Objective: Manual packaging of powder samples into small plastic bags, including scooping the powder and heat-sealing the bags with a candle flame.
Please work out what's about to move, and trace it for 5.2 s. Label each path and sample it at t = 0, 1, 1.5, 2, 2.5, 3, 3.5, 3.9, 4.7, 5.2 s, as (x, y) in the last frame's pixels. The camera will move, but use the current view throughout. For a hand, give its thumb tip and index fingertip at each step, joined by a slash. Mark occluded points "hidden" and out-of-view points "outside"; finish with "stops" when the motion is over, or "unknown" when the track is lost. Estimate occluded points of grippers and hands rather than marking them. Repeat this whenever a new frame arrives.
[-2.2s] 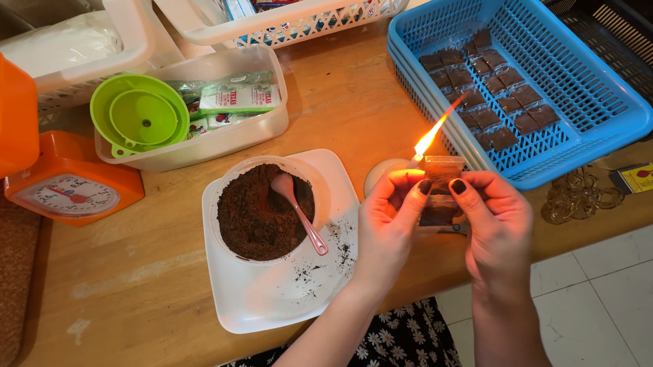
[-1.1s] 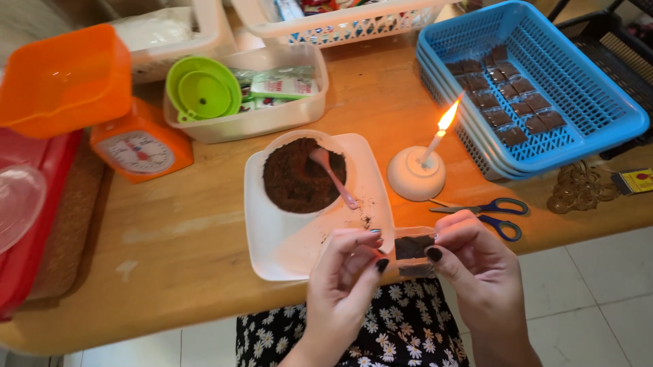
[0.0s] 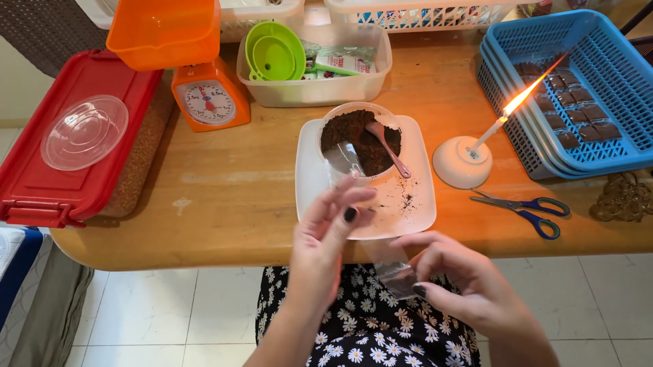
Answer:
clear plastic bag strip with powder: (372, 226) (371, 217) (365, 211) (341, 178) (362, 191) (365, 191) (364, 191) (362, 188) (346, 192) (345, 186)
pink plastic spoon: (388, 148) (388, 148) (388, 148) (388, 148) (388, 148) (388, 148) (388, 148) (388, 148) (397, 135) (389, 146)
left hand: (354, 212)/(356, 179) (351, 167)/(361, 157) (354, 169)/(365, 159) (355, 167)/(353, 155) (368, 200)/(371, 188) (369, 196)/(379, 188) (372, 199)/(382, 187) (365, 195)/(374, 189) (351, 195)/(360, 193) (345, 189)/(355, 189)
right hand: (421, 285)/(425, 289) (387, 255)/(376, 243) (387, 249)/(368, 242) (398, 209)/(395, 189) (374, 194)/(382, 177) (385, 193)/(386, 188) (384, 192)/(387, 189) (380, 183)/(377, 188) (412, 141)/(404, 134) (414, 147)/(399, 144)

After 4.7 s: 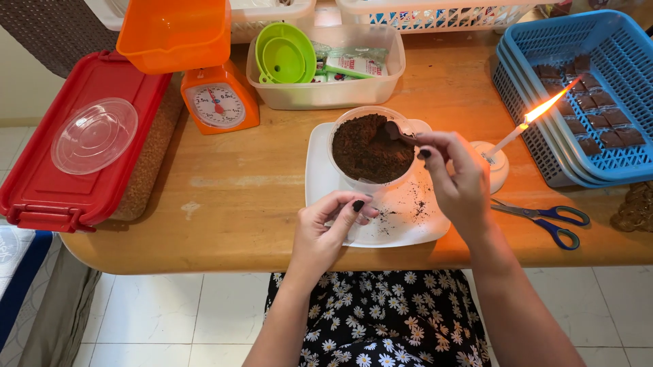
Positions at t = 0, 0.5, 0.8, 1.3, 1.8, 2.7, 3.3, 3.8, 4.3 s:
pink plastic spoon: (410, 140) (401, 151) (427, 143) (423, 150) (425, 147) (398, 175) (421, 146) (422, 150) (426, 147)
right hand: (426, 147)/(418, 140) (428, 153)/(412, 149) (451, 144)/(442, 139) (454, 154)/(447, 149) (454, 155)/(447, 148) (425, 185)/(409, 184) (440, 155)/(430, 149) (442, 151)/(434, 146) (454, 151)/(446, 146)

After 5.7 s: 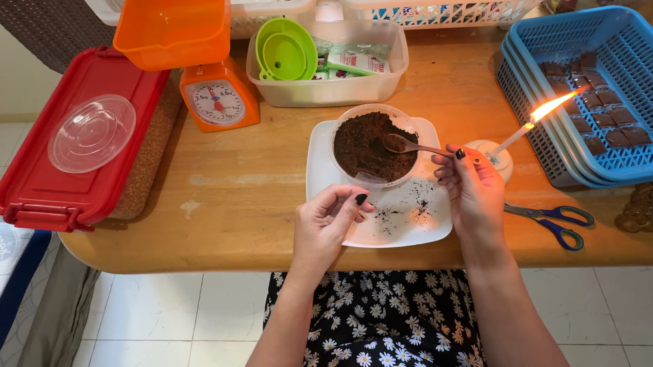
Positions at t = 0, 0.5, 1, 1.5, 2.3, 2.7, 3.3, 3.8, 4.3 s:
pink plastic spoon: (428, 149) (428, 146) (423, 146) (431, 147) (435, 145) (431, 147) (431, 147) (436, 146) (444, 149)
right hand: (459, 152)/(449, 147) (459, 148)/(451, 144) (442, 145)/(436, 141) (457, 151)/(451, 146) (463, 150)/(457, 144) (461, 149)/(453, 145) (462, 147)/(452, 145) (475, 146)/(463, 142) (496, 138)/(480, 140)

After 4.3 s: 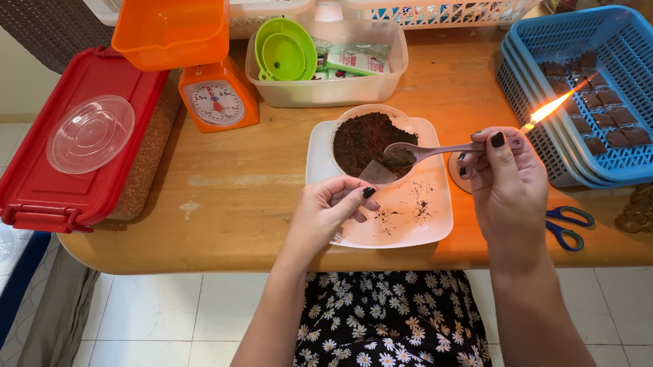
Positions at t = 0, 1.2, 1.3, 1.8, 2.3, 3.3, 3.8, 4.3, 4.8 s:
clear plastic bag strip with powder: (363, 187) (363, 193) (363, 193) (361, 196) (357, 204) (354, 189) (360, 192) (400, 212) (404, 205)
pink plastic spoon: (445, 149) (437, 156) (435, 156) (417, 152) (402, 158) stops
left hand: (366, 189)/(372, 194) (368, 196)/(377, 199) (371, 196)/(378, 201) (371, 196)/(380, 190) (371, 196)/(382, 171) (361, 173)/(377, 156) (360, 203)/(360, 149) (402, 233)/(415, 212) (403, 231)/(413, 196)
right hand: (496, 137)/(480, 140) (482, 133)/(469, 136) (479, 129)/(464, 136) (451, 120)/(439, 121) (427, 140)/(417, 132) (417, 184)/(426, 149) (374, 179)/(374, 181) (417, 159)/(407, 151) (412, 194)/(404, 186)

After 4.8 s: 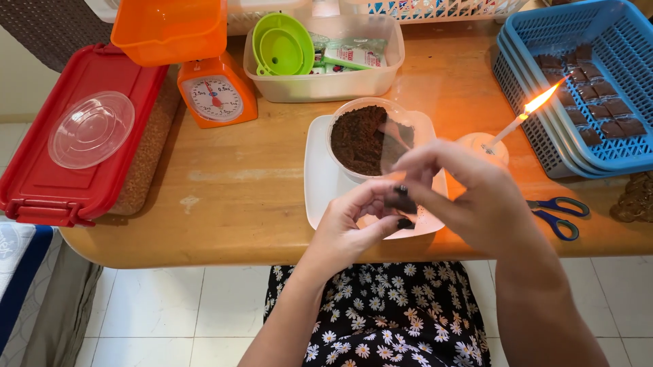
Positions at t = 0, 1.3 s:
left hand: (399, 220)/(409, 186) (396, 199)/(404, 197)
right hand: (407, 183)/(400, 174) (432, 198)/(434, 207)

